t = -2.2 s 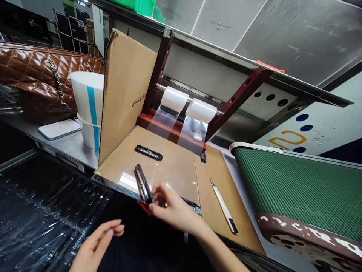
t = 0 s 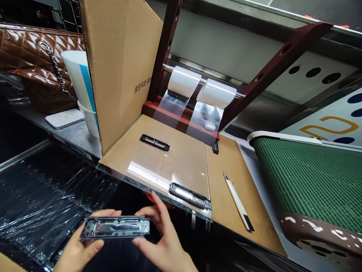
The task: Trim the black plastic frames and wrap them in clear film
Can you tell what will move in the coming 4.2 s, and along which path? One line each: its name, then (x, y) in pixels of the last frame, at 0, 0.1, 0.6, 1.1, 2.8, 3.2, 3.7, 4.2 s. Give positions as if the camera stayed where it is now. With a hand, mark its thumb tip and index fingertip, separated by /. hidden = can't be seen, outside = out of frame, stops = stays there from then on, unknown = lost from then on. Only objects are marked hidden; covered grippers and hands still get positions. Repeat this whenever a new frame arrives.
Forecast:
black plastic frame: (116, 227) (117, 227) (119, 223) (121, 237) hidden hidden hidden hidden
left hand: (103, 233)/(111, 210) (97, 233)/(104, 213) (73, 238)/(76, 207) (103, 249)/(114, 223) (122, 190)/(131, 175) (151, 146)/(155, 136) (153, 143)/(156, 135) (153, 139)/(154, 133)
right hand: (132, 245)/(150, 193) (134, 242)/(151, 191) (137, 234)/(148, 190) (134, 249)/(137, 199) (207, 207)/(209, 186) (203, 211)/(207, 189) (162, 148)/(160, 131) (158, 141)/(159, 136)

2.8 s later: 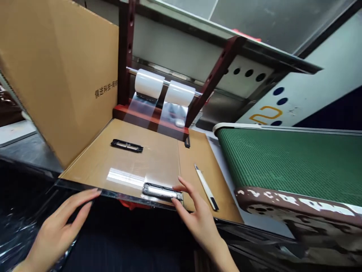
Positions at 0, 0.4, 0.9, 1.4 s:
left hand: (92, 201)/(103, 183) (125, 150)/(128, 140) (127, 146)/(129, 138) (126, 142)/(128, 137)
right hand: (175, 199)/(176, 179) (174, 203)/(175, 181) (136, 151)/(133, 134) (132, 144)/(133, 138)

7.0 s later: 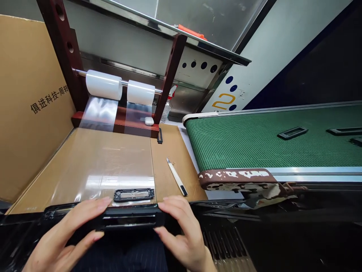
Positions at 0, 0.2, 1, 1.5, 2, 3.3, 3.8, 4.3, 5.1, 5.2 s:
black plastic frame: (129, 218) (126, 212) (107, 226) outside outside outside outside (106, 271) outside outside
left hand: (93, 232)/(100, 206) (94, 224)/(98, 198) (78, 189)/(99, 171) (106, 213)/(126, 206) (114, 228)/(133, 221) (125, 243)/(148, 254) (128, 241)/(147, 249) outside/(85, 241) outside outside
right hand: (159, 225)/(159, 208) (156, 214)/(156, 199) (113, 255)/(129, 234) outside/(124, 267) outside/(128, 270) outside/(130, 257) outside/(122, 249) outside/(141, 246) outside/(132, 267) outside/(133, 268)

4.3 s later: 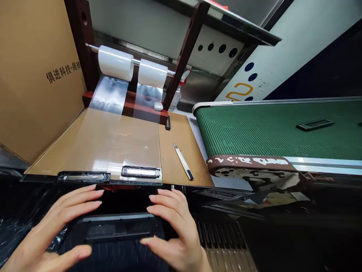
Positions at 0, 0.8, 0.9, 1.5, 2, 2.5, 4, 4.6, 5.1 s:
black plastic frame: (116, 228) (106, 253) (106, 253) (110, 252) (112, 238) (112, 236) (111, 243) stops
left hand: (78, 230)/(96, 202) (70, 266)/(81, 227) (71, 268)/(83, 227) (75, 265)/(88, 228) (80, 240)/(94, 221) (86, 249)/(95, 220) (83, 256)/(93, 227) (85, 256)/(94, 228) (85, 250)/(95, 227)
right hand: (141, 237)/(150, 211) (127, 271)/(141, 228) outside/(141, 229) outside/(143, 229) (133, 249)/(140, 223) (130, 251)/(140, 221) (130, 257)/(139, 226) (131, 255)/(139, 226) (132, 250)/(139, 225)

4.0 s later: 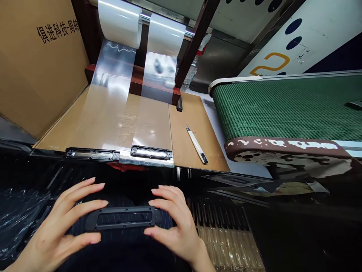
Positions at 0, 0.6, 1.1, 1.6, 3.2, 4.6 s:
black plastic frame: (123, 218) (124, 219) (125, 217) (122, 220) outside hidden
left hand: (96, 228)/(104, 202) (97, 228)/(105, 204) (97, 223)/(106, 203) (95, 227)/(104, 205) outside unknown

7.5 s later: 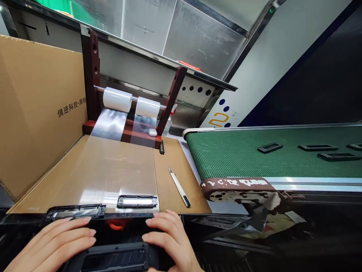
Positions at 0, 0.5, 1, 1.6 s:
black plastic frame: (112, 259) (115, 260) (125, 215) (129, 208)
right hand: outside/(146, 237) outside/(147, 239) (150, 220)/(152, 204) (155, 213)/(156, 197)

